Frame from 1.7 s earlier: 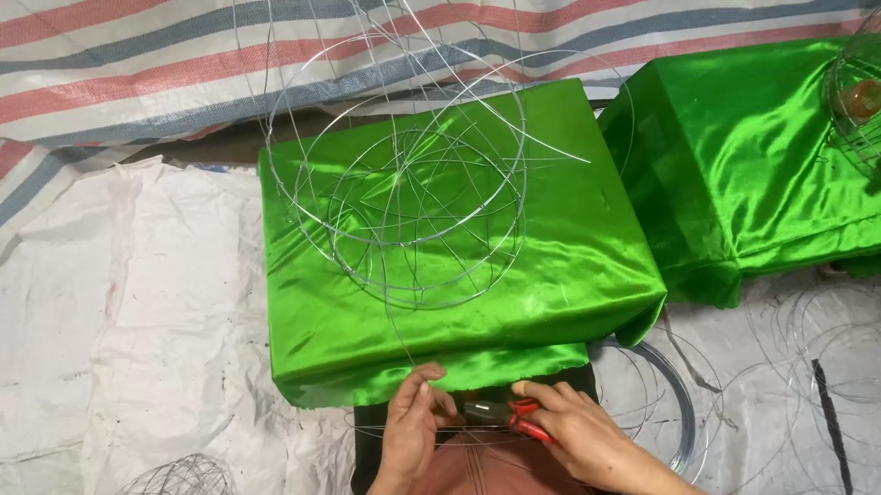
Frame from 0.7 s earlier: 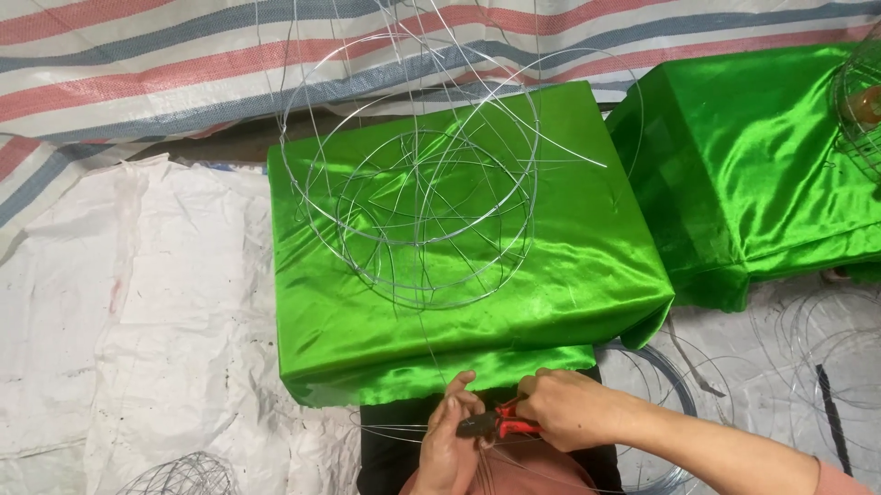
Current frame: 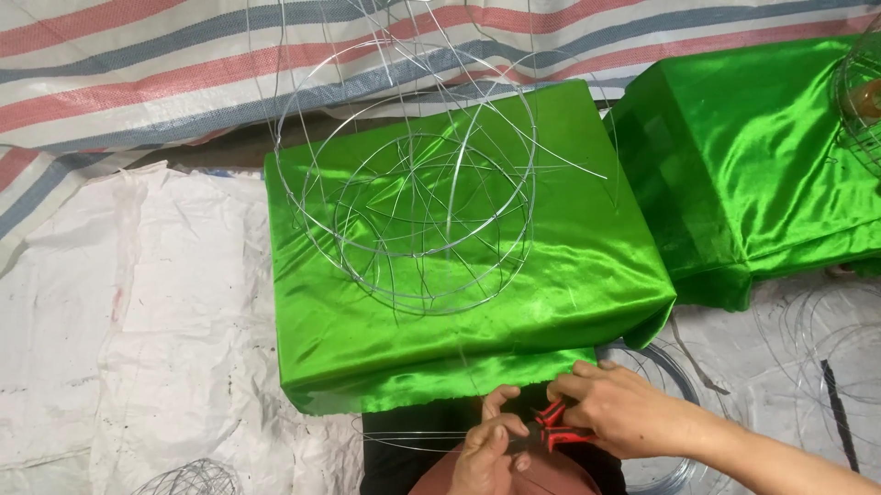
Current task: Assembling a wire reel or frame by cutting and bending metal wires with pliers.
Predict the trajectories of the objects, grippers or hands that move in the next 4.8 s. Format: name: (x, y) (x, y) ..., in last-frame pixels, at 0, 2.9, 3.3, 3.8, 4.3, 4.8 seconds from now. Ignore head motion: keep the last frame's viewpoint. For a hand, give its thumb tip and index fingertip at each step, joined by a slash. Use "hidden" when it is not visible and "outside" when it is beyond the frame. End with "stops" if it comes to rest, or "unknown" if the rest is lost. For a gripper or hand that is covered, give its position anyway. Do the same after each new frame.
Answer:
red and black pliers: (548, 429) (613, 260) stops
thin curved wire strand: (476, 391) (700, 358) (513, 363) (342, 303) (227, 262) (386, 302)
left hand: (504, 429)/(523, 435) (321, 475)/(309, 441) (457, 411)/(446, 360) (509, 318)/(525, 301) (113, 268)/(134, 261) (198, 293)/(225, 259)
right hand: (560, 442)/(580, 429) (748, 336)/(738, 304) (534, 344)/(524, 320) (383, 373)/(331, 323) (600, 313)/(584, 309) (559, 332)/(546, 325)

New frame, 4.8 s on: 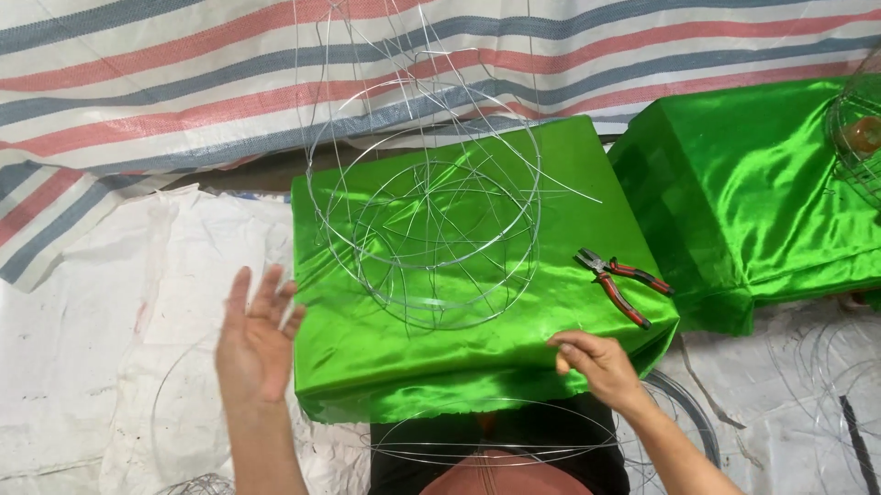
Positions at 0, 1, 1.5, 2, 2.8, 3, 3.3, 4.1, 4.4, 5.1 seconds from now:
red and black pliers: (615, 282) (611, 277) (541, 426) (528, 426) (515, 429) (515, 432) (519, 436) (599, 371) (566, 282) (573, 285)
thin curved wire strand: (399, 313) (401, 340) (419, 347) (414, 353) (479, 387) (479, 389) (480, 393) (487, 393) (490, 397) (527, 416)
left hand: (232, 297)/(256, 269) (441, 329)/(460, 330) (446, 330)/(465, 331) (446, 336)/(464, 335) (494, 375)/(515, 351) (489, 379)/(518, 360) (489, 384)/(516, 361) (484, 379)/(512, 370) (497, 385)/(530, 383) (602, 447)/(610, 450)
right hand: (564, 349)/(552, 342) (617, 294)/(626, 294) (554, 486)/(532, 452) (532, 482)/(509, 438) (511, 473)/(520, 459) (513, 465)/(514, 447) (520, 461)/(496, 459) (594, 403)/(578, 381) (564, 317)/(580, 293) (559, 441)/(559, 428)

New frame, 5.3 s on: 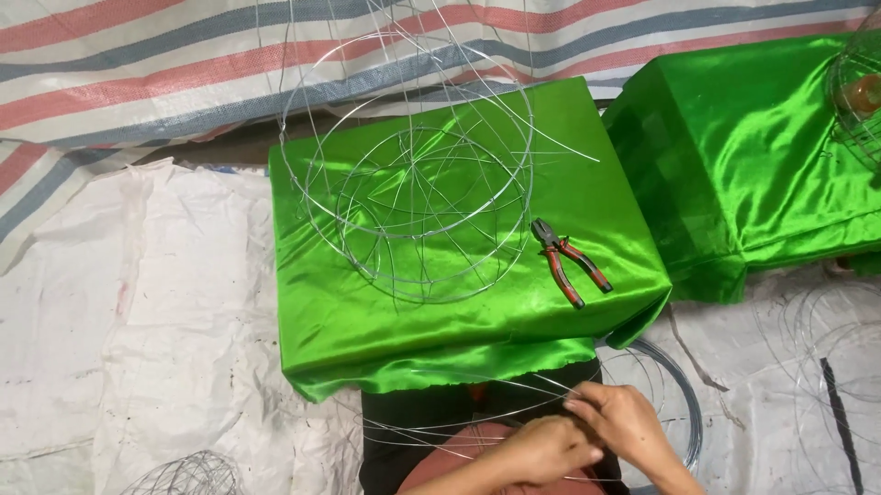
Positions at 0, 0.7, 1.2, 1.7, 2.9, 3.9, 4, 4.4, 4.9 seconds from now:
bundle of cut wire lengths: (461, 437) (481, 435) (503, 423) (476, 386) (492, 389) (505, 406) (505, 405) (493, 390) (500, 380)
left hand: (593, 446)/(591, 441) (443, 442)/(443, 440) (509, 434)/(485, 433) (461, 390)/(442, 401) (458, 396)/(474, 382) (505, 412)/(502, 417) (507, 413)/(503, 419) (486, 399)/(491, 392) (477, 386)/(488, 379)
right hand: (567, 405)/(574, 409) (797, 396)/(776, 383) (527, 442)/(527, 446) (672, 443)/(676, 464) (519, 411)/(525, 375) (536, 429)/(536, 429) (537, 425)/(537, 428) (503, 426)/(510, 422) (549, 443)/(559, 401)

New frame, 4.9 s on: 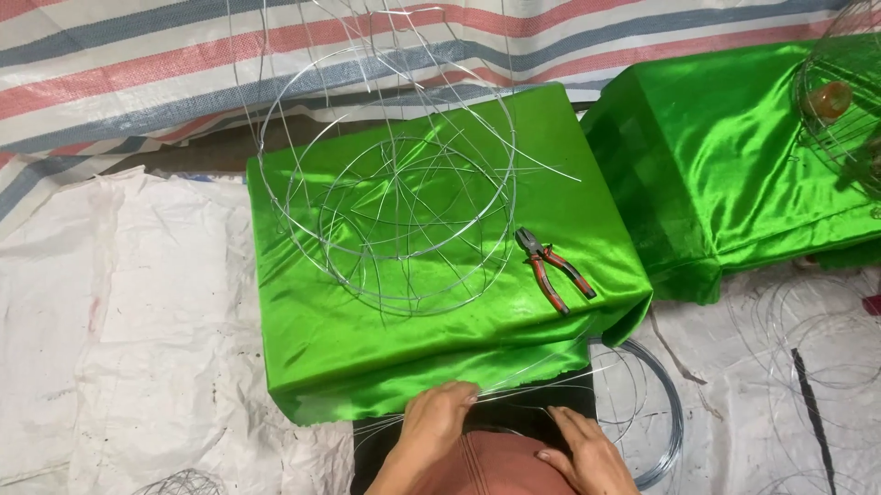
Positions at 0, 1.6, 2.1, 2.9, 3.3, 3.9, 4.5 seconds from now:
bundle of cut wire lengths: (489, 395) (459, 368) (481, 397) (476, 401) (504, 388) stops
long wire strand: hidden hidden hidden (613, 291) (537, 299) (558, 284) (609, 346)
left hand: (467, 401)/(478, 393) (434, 384)/(440, 373) (462, 413)/(465, 392) (461, 406)/(456, 374) (442, 383)/(452, 306) (502, 277)/(531, 278) (535, 358)/(549, 358)

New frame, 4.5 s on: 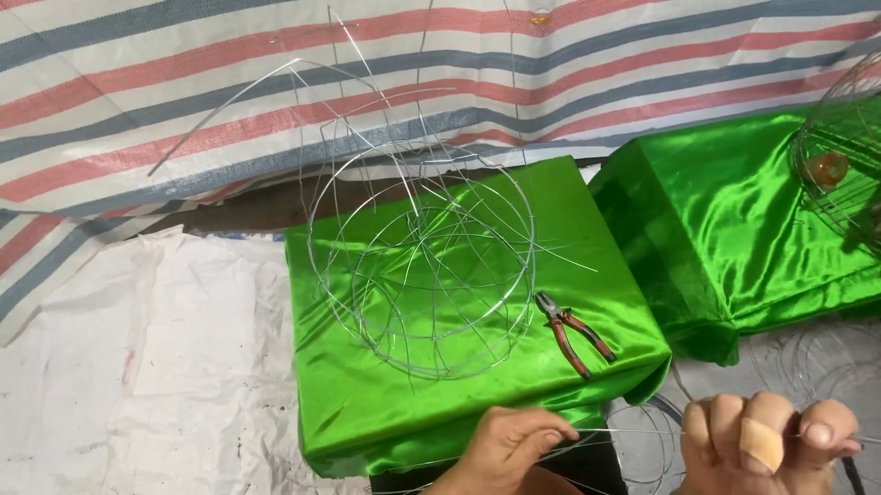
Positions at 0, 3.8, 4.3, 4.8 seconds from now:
long wire strand: (633, 432) (420, 61) (489, 159) (567, 268)
left hand: (562, 437)/(575, 436) (82, 247)/(107, 238) (298, 174)/(235, 111) (426, 344)/(387, 306)

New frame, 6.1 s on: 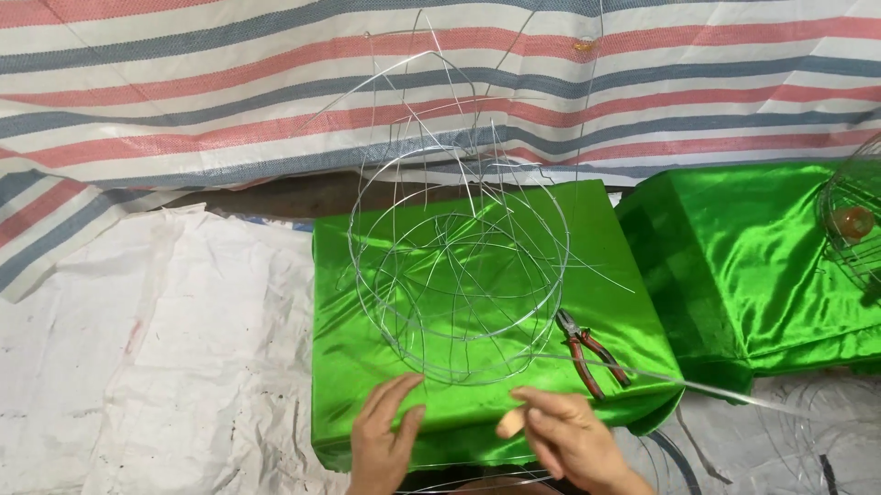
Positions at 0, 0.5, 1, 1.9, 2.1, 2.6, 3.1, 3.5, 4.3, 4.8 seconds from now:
round wire cage frame: (458, 265) (458, 265) (458, 265) (454, 253) (454, 254) (455, 251) (457, 252) (464, 253) (479, 253) (473, 250)
long wire strand: (606, 366) (457, 475) (458, 381) (457, 383) (454, 384) (446, 421) (428, 408) (433, 401) (417, 391) (423, 383)
left hand: (421, 408)/(422, 377) (273, 463)/(285, 462) unknown
right hand: (530, 414)/(506, 397) (470, 485)/(453, 466) (489, 399)/(467, 381) (479, 376)/(467, 380) (479, 375)/(466, 381) (500, 382)/(476, 380) (493, 377)/(476, 380) (505, 368)/(489, 359) (512, 347)/(500, 338) (482, 329)/(478, 330)

